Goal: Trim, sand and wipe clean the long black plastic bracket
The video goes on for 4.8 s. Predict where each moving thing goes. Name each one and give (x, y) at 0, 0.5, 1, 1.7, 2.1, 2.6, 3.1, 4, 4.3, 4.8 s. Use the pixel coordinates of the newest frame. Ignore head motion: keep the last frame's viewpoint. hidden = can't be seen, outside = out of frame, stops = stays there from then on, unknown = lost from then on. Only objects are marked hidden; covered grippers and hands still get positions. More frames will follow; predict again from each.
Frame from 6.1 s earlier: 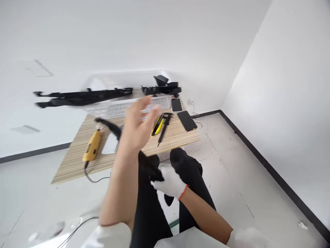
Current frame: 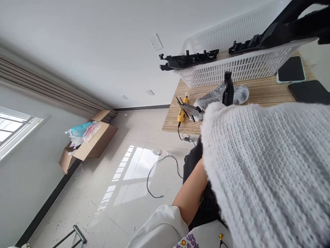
long black plastic bracket: hidden (223, 141) (223, 145) (227, 152) (228, 152) (231, 154) (234, 151) (235, 153) stops
black caliper: hidden hidden hidden (272, 82) (275, 82) (274, 82) (283, 79) (285, 79) (294, 77) (294, 73)

